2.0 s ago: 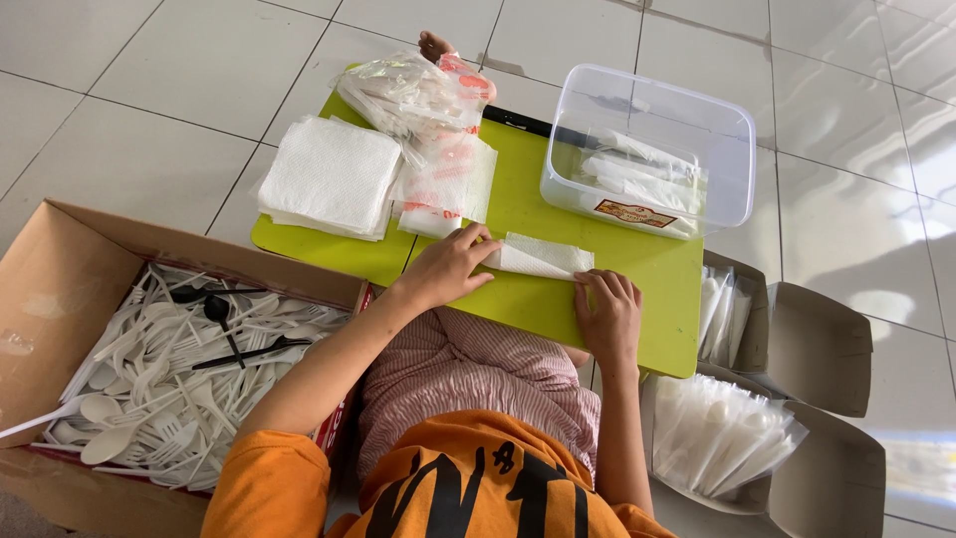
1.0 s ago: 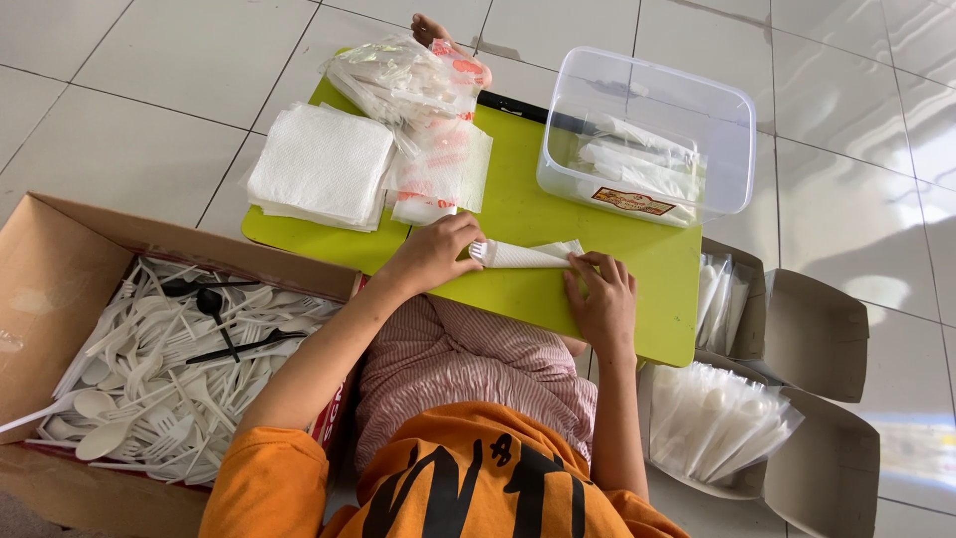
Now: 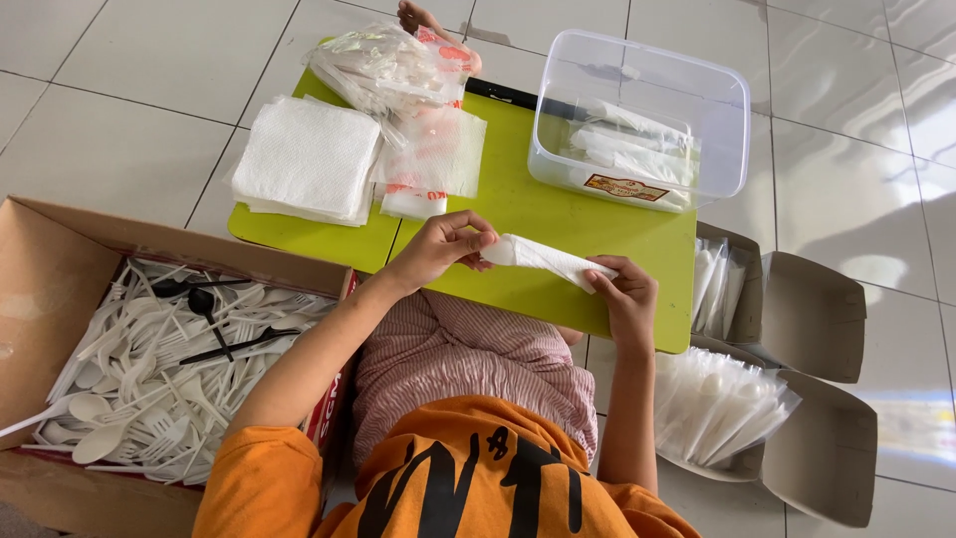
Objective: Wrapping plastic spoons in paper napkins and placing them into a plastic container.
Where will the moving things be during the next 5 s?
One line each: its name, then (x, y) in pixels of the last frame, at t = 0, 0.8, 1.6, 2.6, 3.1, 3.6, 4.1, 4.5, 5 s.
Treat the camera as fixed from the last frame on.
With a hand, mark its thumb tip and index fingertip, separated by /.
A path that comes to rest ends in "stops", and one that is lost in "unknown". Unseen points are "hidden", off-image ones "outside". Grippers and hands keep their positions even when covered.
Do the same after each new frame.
napkin-wrapped plastic cutlery: (544, 259) (531, 248) (513, 258) (541, 187) (536, 186) (577, 184) (593, 185) (598, 210) (594, 212)
small clear plastic sleeve: hidden hidden hidden hidden hidden (430, 251) (471, 311) stops
left hand: (490, 238)/(495, 236) (487, 233)/(485, 232) (471, 229)/(463, 256) (422, 211)/(437, 189) (413, 208)/(417, 196) (501, 304)/(518, 308) (513, 277)/(517, 254) (518, 274)/(521, 270) (519, 269)/(519, 262)
right hand: (581, 273)/(586, 265) (560, 273)/(568, 261) (555, 269)/(559, 262) (519, 245)/(534, 230) (518, 244)/(537, 224) (543, 237)/(562, 223) (554, 237)/(575, 224) (553, 245)/(561, 231) (543, 251)/(557, 239)

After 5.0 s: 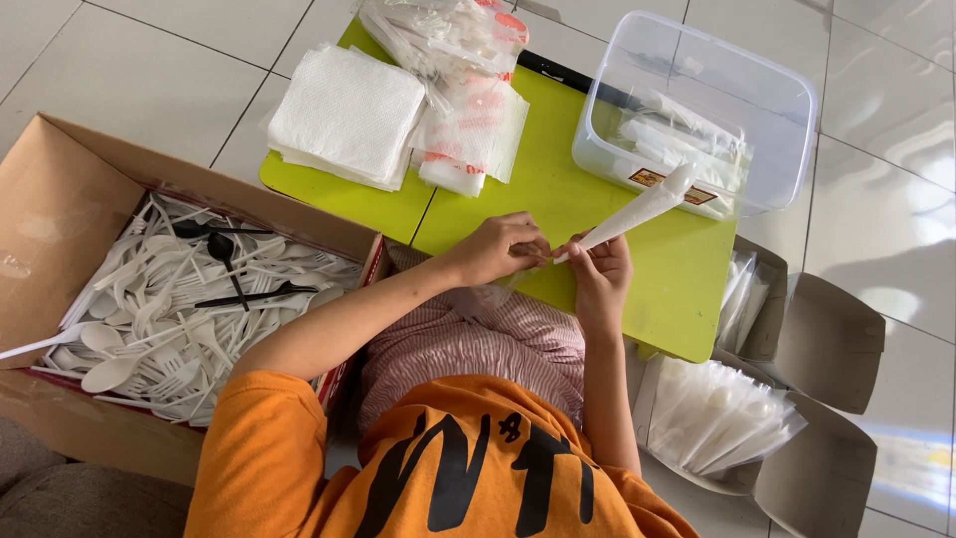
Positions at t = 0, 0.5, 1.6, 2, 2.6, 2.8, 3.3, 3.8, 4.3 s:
napkin-wrapped plastic cutlery: (632, 214) (641, 218) (626, 217) (629, 220) (625, 215) (620, 221) (594, 212) (599, 241) (599, 230)
small clear plastic sleeve: (496, 296) (507, 297) (512, 293) (514, 290) (516, 284) (517, 282) (516, 277) (516, 271) (506, 267)
left hand: (545, 261)/(547, 254) (537, 263)/(547, 266) (548, 257)/(550, 229) (549, 257)/(546, 223) (544, 241)/(542, 207) (543, 239)/(543, 207) (537, 230)/(539, 218) (542, 241)/(545, 224) (542, 244)/(535, 230)
right hand: (573, 246)/(588, 236) (576, 244)/(595, 234) (554, 244)/(576, 238) (551, 243)/(572, 236) (555, 239)/(566, 237) (552, 241)/(562, 239) (558, 233)/(562, 222) (655, 225)/(648, 220) (650, 233)/(667, 222)

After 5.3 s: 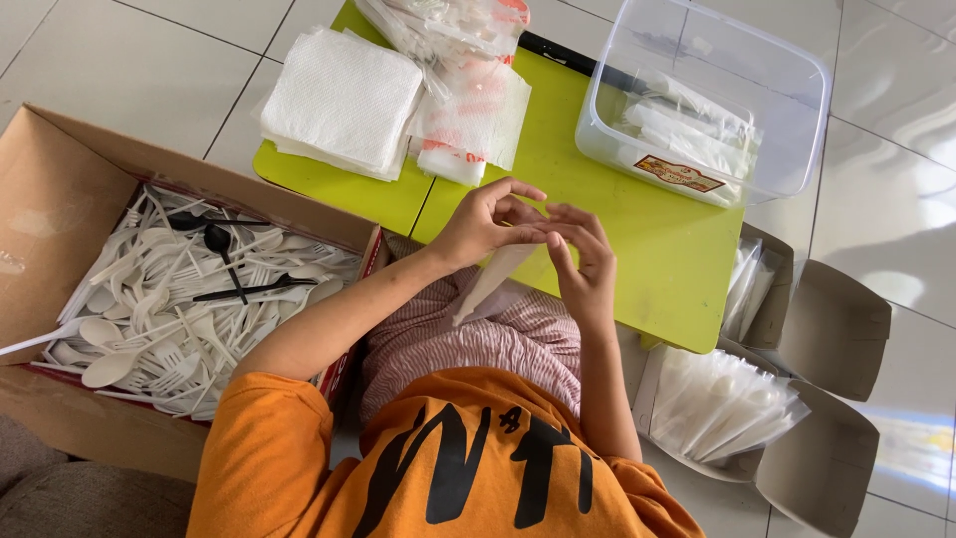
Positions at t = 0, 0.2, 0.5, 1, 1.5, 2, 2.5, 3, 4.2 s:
napkin-wrapped plastic cutlery: (499, 267) (495, 263) (508, 244) (701, 107) hidden hidden hidden hidden hidden
small clear plastic sleeve: (500, 275) (497, 271) (516, 247) (701, 107) hidden hidden hidden hidden hidden
left hand: (545, 239)/(540, 199) (543, 228)/(538, 186) (513, 172)/(501, 147) (495, 186)/(500, 163) (513, 214)/(518, 209) (193, 141)/(187, 112) (159, 285)/(140, 288) (137, 268)/(125, 282) (75, 236)/(85, 265)
right hand: (547, 232)/(538, 229) (537, 249)/(564, 200) (521, 280)/(535, 272) (738, 86)/(743, 86) (681, 132)/(711, 150) (296, 142)/(293, 115) (249, 246)/(236, 246) (235, 239)/(227, 235) (148, 230)/(136, 225)

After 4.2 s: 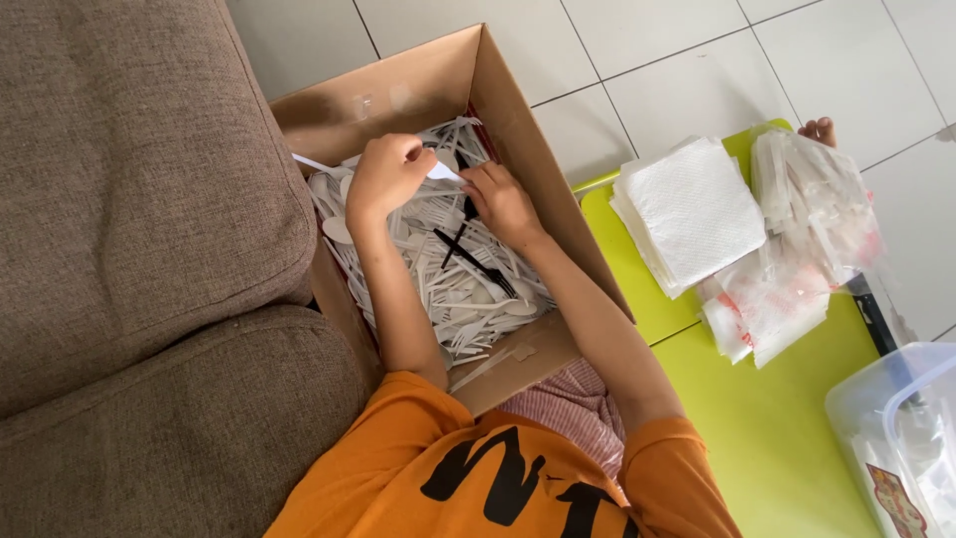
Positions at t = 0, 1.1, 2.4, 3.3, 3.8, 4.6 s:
white plastic fork and spoon pair: (447, 173) (449, 171) (460, 168) (630, 279) (779, 325) (772, 331)
left hand: (431, 158)/(413, 179) (416, 170)/(410, 151) (452, 165)/(471, 129) (577, 264)/(587, 239) (677, 315)/(676, 275) (675, 295)/(676, 289)
right hand: (463, 185)/(460, 175) (475, 193)/(476, 186) (468, 193)/(465, 182) (654, 308)/(665, 293) (801, 371)/(820, 361) (792, 369)/(805, 358)

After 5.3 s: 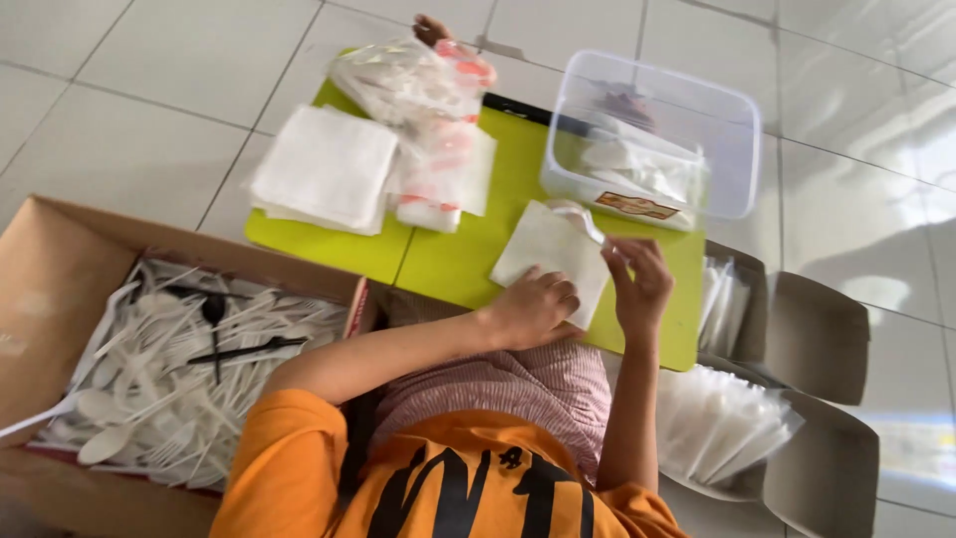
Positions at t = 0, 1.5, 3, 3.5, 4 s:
white plastic fork and spoon pair: (589, 226) (557, 276) (555, 284) stops
left hand: (579, 330)/(571, 304) (537, 280)/(540, 281) stops
right hand: (601, 250)/(608, 241) (587, 294)/(564, 273) (757, 411)/(779, 389) unknown

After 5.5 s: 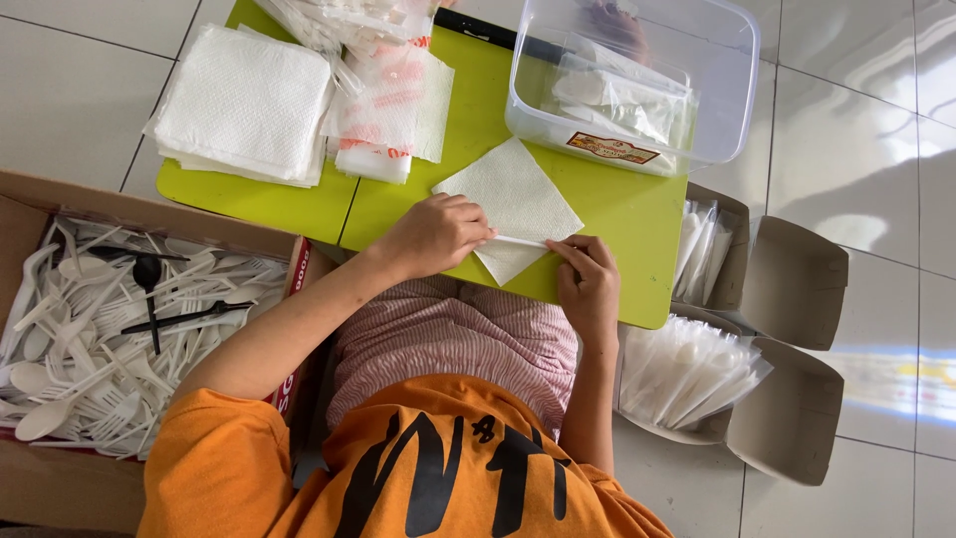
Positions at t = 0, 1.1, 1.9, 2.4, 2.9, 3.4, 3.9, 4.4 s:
white plastic fork and spoon pair: (500, 238) (499, 242) (499, 238) (498, 235) (495, 235) (496, 230) (494, 224) (490, 221)
left hand: (482, 236)/(484, 237) (484, 233)/(487, 240) (456, 238)/(486, 240) (456, 228)/(486, 232) (455, 232)/(490, 232) (471, 237)/(487, 228) (477, 227)/(479, 219) (477, 224)/(479, 216)
right hand: (568, 266)/(549, 242) (499, 266)/(522, 224) (518, 251)/(508, 243) (521, 240)/(519, 214) (533, 226)/(527, 214) (504, 238)/(513, 231) (500, 241)/(509, 227) (515, 237)/(508, 224)

